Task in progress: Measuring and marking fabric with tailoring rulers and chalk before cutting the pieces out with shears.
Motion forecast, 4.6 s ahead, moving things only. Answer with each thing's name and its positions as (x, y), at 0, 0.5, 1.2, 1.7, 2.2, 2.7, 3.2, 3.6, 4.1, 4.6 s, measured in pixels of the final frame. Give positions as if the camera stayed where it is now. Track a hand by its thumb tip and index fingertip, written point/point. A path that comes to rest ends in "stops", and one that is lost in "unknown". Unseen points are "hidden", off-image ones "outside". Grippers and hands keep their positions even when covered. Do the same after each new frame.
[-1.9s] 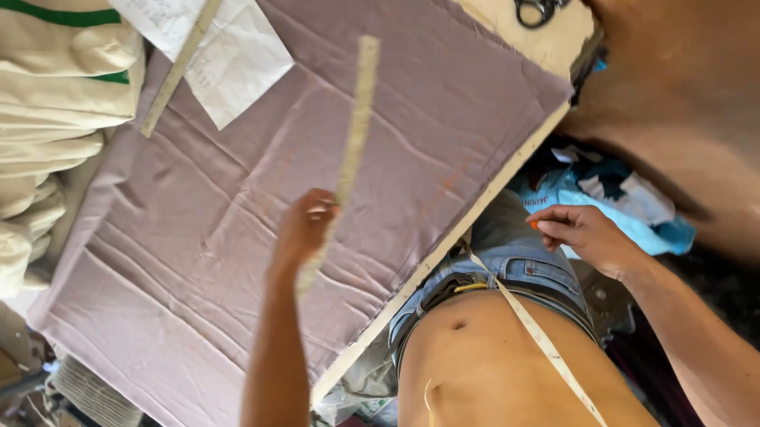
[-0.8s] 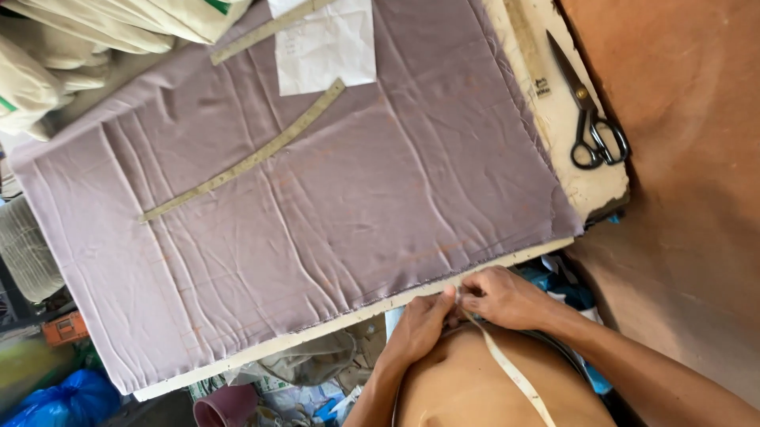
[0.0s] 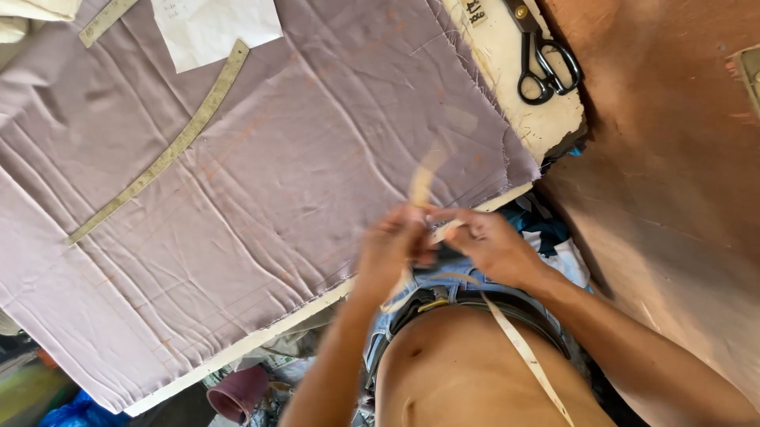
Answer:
pale yellow measuring tape: (433, 231) (473, 215) (480, 180) (482, 180) (481, 179) (480, 177) (480, 176) (478, 177) (480, 177) (444, 162)
orange tailor's chalk: hidden hidden hidden hidden (473, 133) (451, 108) (454, 126) hidden hidden hidden
left hand: (412, 210)/(427, 210) (463, 191)/(466, 178) (461, 166)/(442, 152) (479, 174)/(462, 147) (477, 176)/(461, 147) (477, 177)/(460, 147) (477, 177)/(460, 148) (477, 180)/(459, 148) (478, 177)/(458, 148) (441, 177)/(440, 169)
right hand: (442, 232)/(429, 220) (477, 210)/(480, 228) (481, 191)/(486, 221) (484, 206)/(489, 223) (477, 132)/(472, 125) (454, 112)/(460, 101) (458, 120)/(454, 120) (484, 125)/(484, 133) (485, 216)/(484, 212) (459, 217)/(453, 208)

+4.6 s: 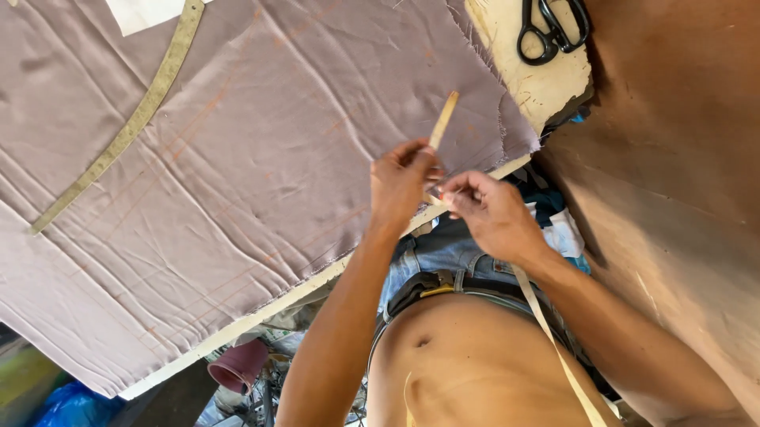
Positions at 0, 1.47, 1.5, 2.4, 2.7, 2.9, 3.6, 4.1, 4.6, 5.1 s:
pale yellow measuring tape: (437, 134) (420, 119) (419, 118) (421, 201) (420, 201) (419, 202) (421, 200) (424, 203) (414, 210) (393, 174)
left hand: (434, 153)/(432, 143) (409, 135)/(405, 134) (410, 135)/(405, 135) (422, 113)/(415, 129) (419, 113)/(412, 131) (420, 111)/(411, 129) (416, 99)/(411, 115) (422, 103)/(414, 117) (412, 138)/(408, 153) (382, 198)/(383, 210)
right hand: (453, 197)/(446, 187) (453, 139)/(443, 126) (453, 137)/(443, 122) (445, 109)/(443, 110) (438, 110)/(437, 106) (442, 104)/(440, 106) (436, 106)/(437, 111) (464, 118)/(465, 121) (442, 164)/(430, 130) (438, 165)/(430, 121)

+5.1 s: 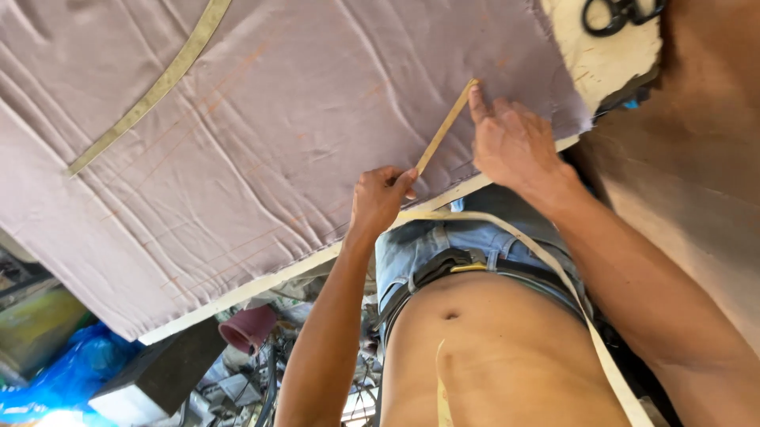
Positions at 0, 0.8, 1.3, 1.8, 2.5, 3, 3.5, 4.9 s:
pale yellow measuring tape: (433, 145) (419, 147) (413, 149) (410, 153) (411, 152) (289, 273) (375, 359) hidden
orange tailor's chalk: hidden hidden (414, 168) (413, 166) (452, 202) (485, 232) hidden hidden
left hand: (417, 170)/(415, 183) (389, 177)/(399, 168) (391, 179)/(403, 164) (392, 178)/(405, 164) (391, 188)/(403, 166) (290, 290)/(292, 296) (262, 211)/(268, 211) outside
right hand: (480, 141)/(476, 93) (479, 136)/(476, 88) (416, 167)/(415, 163) (412, 166)/(413, 164) (420, 232)/(426, 238) (487, 230)/(479, 227) (479, 210)/(482, 222) (447, 340)/(438, 354)

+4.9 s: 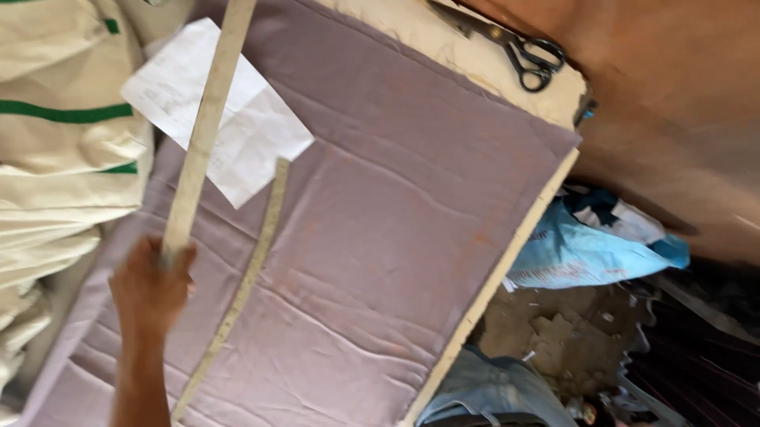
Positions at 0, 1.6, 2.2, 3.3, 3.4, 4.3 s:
L-shaped metal square ruler: (208, 119) (475, 195) (490, 201) (492, 200) (492, 200) (482, 204)
left hand: (188, 247)/(174, 259) (483, 254)/(480, 184) (485, 234)/(485, 174) (486, 233)/(485, 172) (487, 232)/(485, 172) (468, 244)/(475, 174)
right hand: (608, 392)/(611, 415) (448, 422)/outside (441, 421)/outside (435, 422)/(459, 425) (437, 420)/(457, 424) (512, 150)/(498, 149)

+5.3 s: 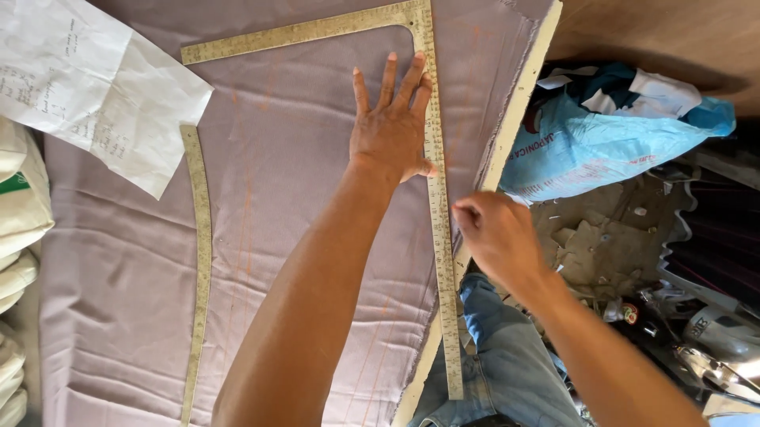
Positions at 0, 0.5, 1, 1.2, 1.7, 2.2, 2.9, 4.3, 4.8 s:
L-shaped metal square ruler: (433, 119) (440, 119) (444, 200) (448, 197) (448, 205) (440, 248) (517, 231) outside outside
orange tailor's chalk: hidden hidden hidden hidden hidden hidden (564, 370) outside outside
mauve satin fabric: (273, 225) (273, 225) (273, 225) (273, 225) (273, 225) (281, 229) (273, 263) stops
left hand: (433, 176)/(427, 77) (436, 172)/(430, 77) (439, 173)/(424, 95) (440, 174)/(417, 109) (442, 175)/(424, 93) (445, 176)/(461, 83) outside (397, 309)/(390, 308) (437, 236)/(427, 239)
right hand: (466, 210)/(471, 237) (496, 94)/(503, 92) (469, 21)/(459, 24) (449, 3)/(440, 11) (480, 217)/(466, 215) (453, 333)/(455, 344) (565, 378)/(568, 369) outside outside

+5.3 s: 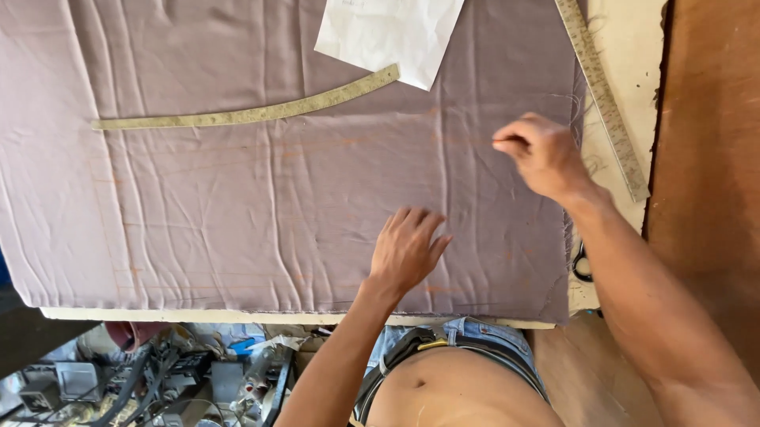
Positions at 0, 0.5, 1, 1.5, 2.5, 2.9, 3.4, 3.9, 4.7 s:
orange tailor's chalk: (495, 144) (455, 140) (454, 139) (453, 138) (431, 125) (428, 103) (554, 112) (603, 158) (603, 158)
black-handled tailor's shears: (582, 261) (582, 261) (582, 261) (582, 261) (582, 261) (582, 261) (582, 261) (582, 261) (623, 269)
left hand: (447, 240)/(442, 220) (464, 196)/(458, 152) (467, 198)/(462, 144) (454, 188)/(465, 145) (453, 190)/(455, 173) (446, 190)/(456, 173) (462, 198)/(467, 146) (431, 289)/(428, 260) (418, 307)/(425, 280)
right hand: (492, 144)/(497, 139) (456, 141)/(462, 136) (457, 134)/(454, 133) (453, 134)/(455, 133) (435, 124)/(437, 125) (430, 101)/(430, 103) (559, 108)/(555, 109) (628, 183)/(622, 180) (587, 286)/(614, 256)

